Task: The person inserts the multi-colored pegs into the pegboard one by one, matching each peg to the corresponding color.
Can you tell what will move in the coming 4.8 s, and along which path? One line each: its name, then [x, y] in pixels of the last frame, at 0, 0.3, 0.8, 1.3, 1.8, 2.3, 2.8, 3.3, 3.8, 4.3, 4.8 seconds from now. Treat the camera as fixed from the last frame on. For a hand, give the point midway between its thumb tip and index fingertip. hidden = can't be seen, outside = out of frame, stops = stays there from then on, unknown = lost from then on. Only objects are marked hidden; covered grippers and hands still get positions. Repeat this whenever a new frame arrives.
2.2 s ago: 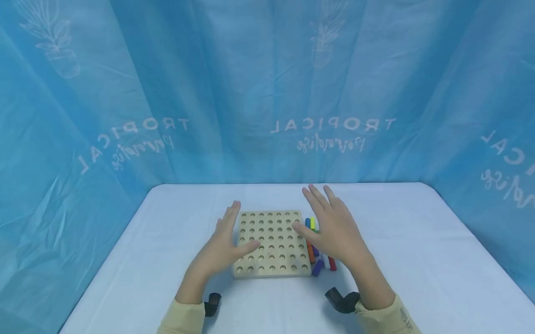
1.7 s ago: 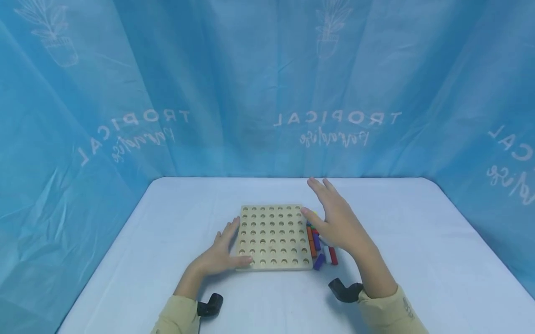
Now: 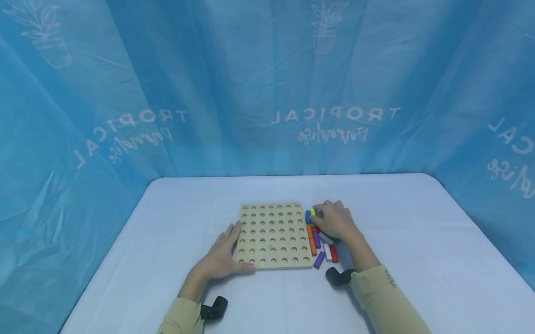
yellow peg: [313, 212] [315, 213] [315, 210] [311, 205] [302, 200] [294, 198] [288, 199] stops
right hand: [314, 213] [315, 214] [315, 211] [311, 204] [302, 200] [293, 199] [287, 200] [287, 201] [289, 200] [317, 204] [329, 221]

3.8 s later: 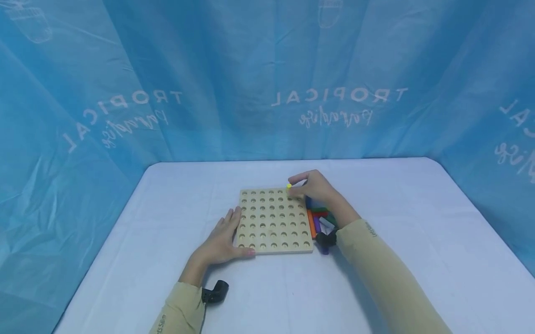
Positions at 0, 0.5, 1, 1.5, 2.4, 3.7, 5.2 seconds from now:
yellow peg: hidden [334, 209] [331, 208] [331, 208] [333, 203] [303, 183] [298, 187]
right hand: [289, 187] [319, 191] [330, 208] [331, 208] [332, 205] [303, 184] [304, 188]

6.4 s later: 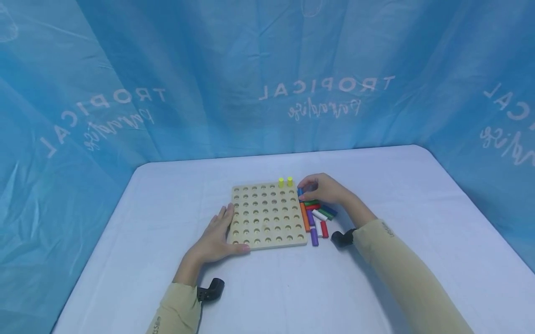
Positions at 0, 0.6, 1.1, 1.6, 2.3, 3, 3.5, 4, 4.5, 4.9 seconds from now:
blue peg: [300, 192] [300, 188] [294, 186] [284, 187] stops
right hand: [300, 194] [299, 190] [293, 187] [283, 188] [282, 190] [280, 189] [299, 185] [324, 199] [329, 206] [328, 205]

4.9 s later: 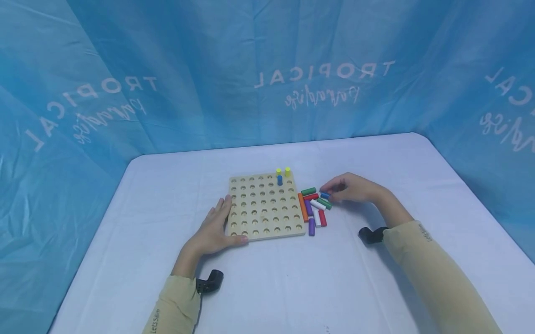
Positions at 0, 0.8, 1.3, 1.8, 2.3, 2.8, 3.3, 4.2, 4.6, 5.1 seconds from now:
blue peg: [325, 196] [323, 187] [324, 182] [326, 181] [325, 179] [315, 173] [299, 173] [290, 177] stops
right hand: [326, 196] [324, 189] [324, 183] [326, 183] [325, 180] [315, 173] [299, 174] [290, 178] stops

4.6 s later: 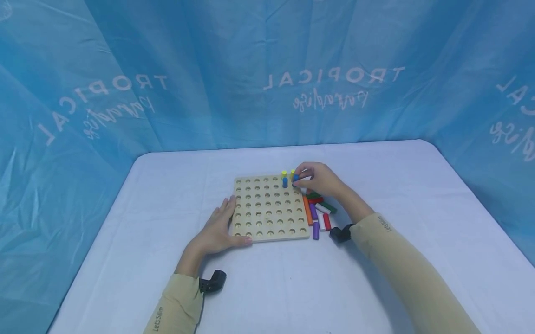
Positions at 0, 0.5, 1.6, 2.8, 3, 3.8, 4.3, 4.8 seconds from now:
green peg: [314, 195] [314, 195] [313, 192] [315, 189] [314, 186] [309, 179] [299, 181] [287, 186]
right hand: [295, 181] [294, 183] [314, 192] [313, 191] [314, 188] [310, 180] [299, 182] [287, 187]

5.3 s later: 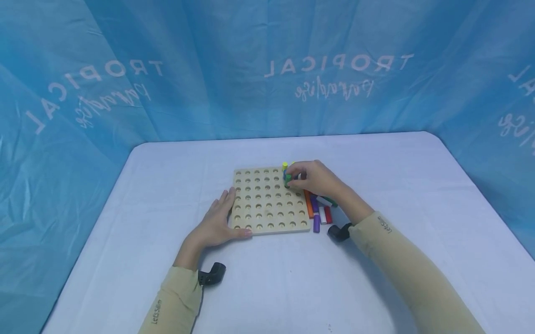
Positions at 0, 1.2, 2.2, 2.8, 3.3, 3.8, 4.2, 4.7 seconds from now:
green peg: [332, 202] [332, 202] [332, 202] [331, 198] [330, 198] [329, 193] [327, 187] [320, 180]
right hand: [287, 181] [288, 183] [325, 189] [328, 196] [330, 200] [329, 196] [327, 191] [320, 182]

